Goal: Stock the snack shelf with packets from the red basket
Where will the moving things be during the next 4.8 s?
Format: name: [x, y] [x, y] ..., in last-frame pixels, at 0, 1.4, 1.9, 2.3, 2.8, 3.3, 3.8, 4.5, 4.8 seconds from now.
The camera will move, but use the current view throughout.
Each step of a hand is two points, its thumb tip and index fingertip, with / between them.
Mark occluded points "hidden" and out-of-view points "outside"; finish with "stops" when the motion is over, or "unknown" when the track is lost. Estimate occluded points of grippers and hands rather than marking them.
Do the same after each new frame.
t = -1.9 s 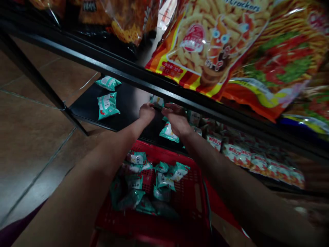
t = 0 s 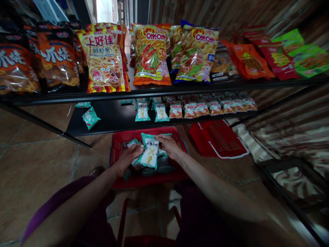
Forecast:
teal and white snack packet: [149, 152] [145, 140] [142, 142] [140, 144] [138, 147] [137, 144] [138, 145] [136, 149] [135, 147]
left hand: [143, 148]/[143, 146] [129, 133]/[131, 136] [126, 132]/[127, 136] [127, 132]/[127, 135] [130, 135]/[130, 137] [125, 133]/[127, 135] [126, 137]/[128, 137] [127, 134]/[126, 138] [124, 134]/[125, 136]
right hand: [155, 137]/[156, 139] [149, 152]/[154, 150] [147, 155]/[152, 152] [144, 159]/[147, 154] [143, 161]/[145, 156] [147, 149]/[151, 150] [153, 143]/[155, 143] [148, 147]/[150, 146] [149, 146]/[151, 146]

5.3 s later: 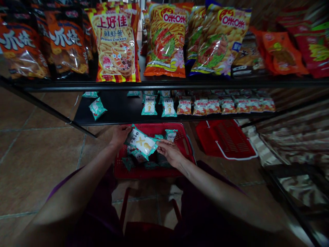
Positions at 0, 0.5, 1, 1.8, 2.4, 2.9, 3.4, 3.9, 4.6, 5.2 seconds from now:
teal and white snack packet: [142, 143] [147, 137] [147, 138] [147, 139] [151, 141] [145, 142] [143, 136] stops
right hand: [156, 143]/[159, 142] [160, 139]/[163, 140] [154, 141]/[160, 143] [154, 142]/[158, 142] [155, 142]/[159, 144] [150, 155]/[145, 156] [152, 148]/[153, 146] [153, 144]/[156, 143] [153, 145]/[159, 146] [152, 146]/[156, 147]

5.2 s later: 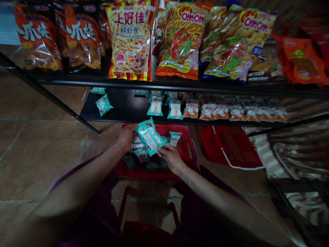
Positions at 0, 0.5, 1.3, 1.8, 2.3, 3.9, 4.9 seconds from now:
teal and white snack packet: [150, 137] [147, 142] [148, 141] [148, 142] [147, 142] [153, 134] [153, 129]
right hand: [158, 147]/[161, 149] [156, 149]/[159, 150] [159, 146]/[162, 149] [159, 146]/[161, 147] [158, 150]/[161, 145] [160, 147]/[164, 145] [162, 144]/[164, 142]

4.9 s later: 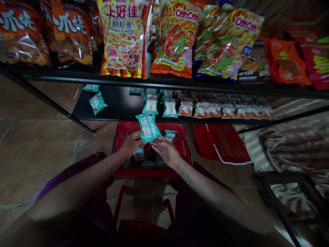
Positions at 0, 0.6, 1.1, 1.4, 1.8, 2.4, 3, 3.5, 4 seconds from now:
teal and white snack packet: [148, 128] [148, 129] [148, 128] [148, 129] [149, 131] [149, 134] [142, 138] [142, 141] [146, 145]
left hand: [146, 141]/[146, 139] [145, 141]/[146, 138] [143, 140]/[145, 136] [144, 139]/[146, 136] [150, 136]/[149, 137] [138, 131]/[138, 132] [131, 125]/[130, 129] unknown
right hand: [157, 142]/[159, 140] [157, 138]/[159, 135] [161, 138]/[162, 131] [151, 147]/[152, 133] [156, 141]/[154, 134] [161, 136]/[164, 137] [151, 147]/[154, 151] [150, 150]/[154, 153] [153, 149]/[157, 151]

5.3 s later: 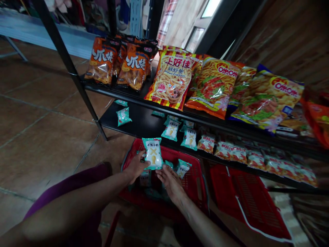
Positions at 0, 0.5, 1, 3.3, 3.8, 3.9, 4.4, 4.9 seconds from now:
teal and white snack packet: [153, 153] [152, 154] [153, 153] [159, 118] stops
left hand: [151, 162]/[148, 151] [148, 162]/[146, 153] [148, 159]/[147, 153] [155, 118]/[154, 115] stops

